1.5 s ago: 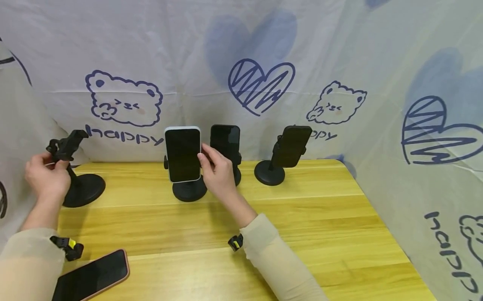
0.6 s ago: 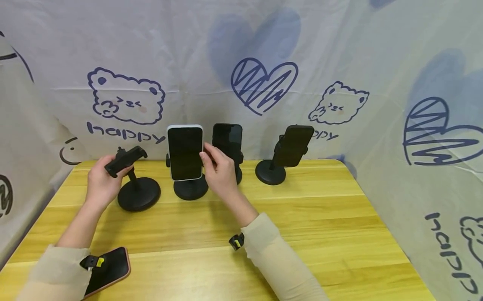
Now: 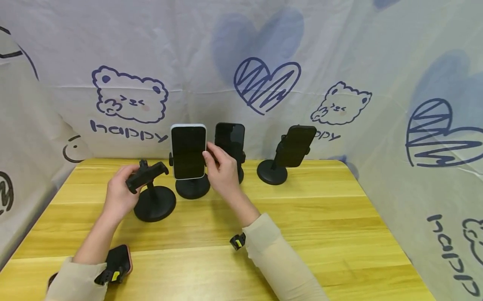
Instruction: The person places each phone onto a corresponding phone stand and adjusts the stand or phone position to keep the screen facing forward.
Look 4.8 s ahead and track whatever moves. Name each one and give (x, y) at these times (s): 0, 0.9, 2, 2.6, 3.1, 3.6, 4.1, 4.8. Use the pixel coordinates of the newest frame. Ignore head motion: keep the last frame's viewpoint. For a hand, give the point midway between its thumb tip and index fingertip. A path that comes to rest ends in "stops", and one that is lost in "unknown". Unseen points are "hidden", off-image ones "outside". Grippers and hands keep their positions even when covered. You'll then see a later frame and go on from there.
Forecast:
left hand: (147, 174) (143, 173) (142, 186) (143, 187) (143, 185) (148, 179) (146, 178) (128, 194)
right hand: (205, 148) (201, 151) (163, 169) (165, 172) stops

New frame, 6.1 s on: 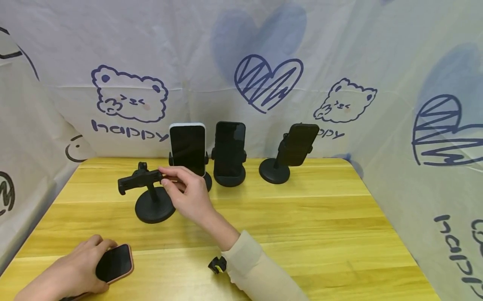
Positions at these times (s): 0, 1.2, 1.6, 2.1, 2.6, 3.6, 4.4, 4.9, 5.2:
black clamp phone stand: (152, 194) (129, 188) stops
phone in pink case: (106, 268) (134, 237) (149, 215) (170, 190) (179, 185) (186, 171) (187, 188) (195, 195) (196, 192)
left hand: (121, 262) (150, 228) (171, 207) (193, 184) (194, 181) (171, 169) (182, 182) (193, 189) (193, 186)
right hand: (163, 175) (174, 179) (189, 179) (206, 178) (217, 174) (228, 166) (219, 175) (212, 191) (214, 186)

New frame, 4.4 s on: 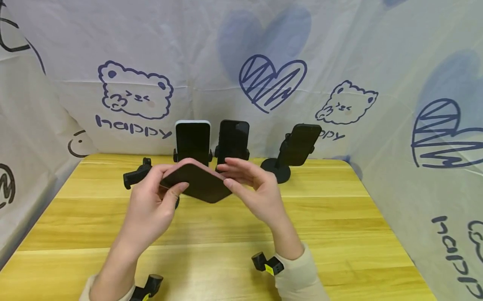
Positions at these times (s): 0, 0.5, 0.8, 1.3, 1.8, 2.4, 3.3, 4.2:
black clamp phone stand: (137, 175) (137, 175) (137, 175) (137, 175) (137, 175) (137, 175) (137, 175) (150, 188)
phone in pink case: (197, 181) (203, 190) (204, 187) (206, 178) (214, 164) (208, 171) (184, 142) (156, 137)
left hand: (187, 178) (198, 186) (198, 183) (199, 179) (198, 179) (192, 181) (139, 165) (132, 177)
right hand: (224, 172) (216, 187) (218, 183) (220, 176) (226, 167) (217, 176) (194, 146) (167, 137)

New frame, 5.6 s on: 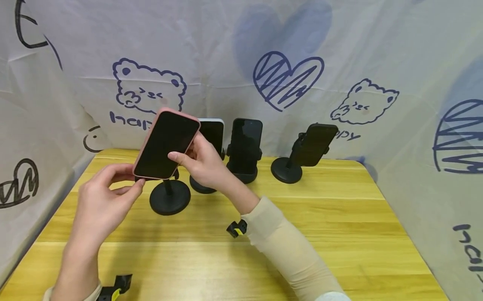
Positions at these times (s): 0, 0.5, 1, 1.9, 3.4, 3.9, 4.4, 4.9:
phone in pink case: (167, 144) (166, 146) (165, 146) (159, 149) (154, 148) (150, 154) stops
right hand: (173, 144) (174, 146) (173, 146) (169, 147) (164, 124) (156, 128) stops

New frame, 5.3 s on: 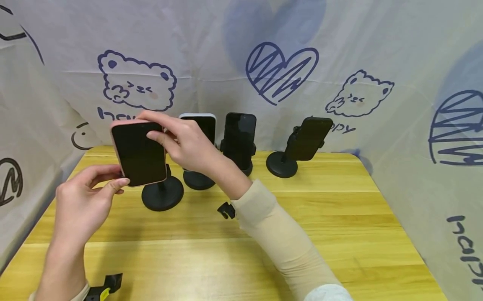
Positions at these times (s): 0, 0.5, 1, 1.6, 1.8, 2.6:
phone in pink case: (140, 153) (141, 157) (144, 167) (141, 166) (140, 163) (138, 161)
left hand: (131, 173) (130, 173) (131, 173) (128, 168) (127, 164) (125, 162)
right hand: (146, 128) (147, 133) (149, 144) (145, 143) (144, 137) (144, 134)

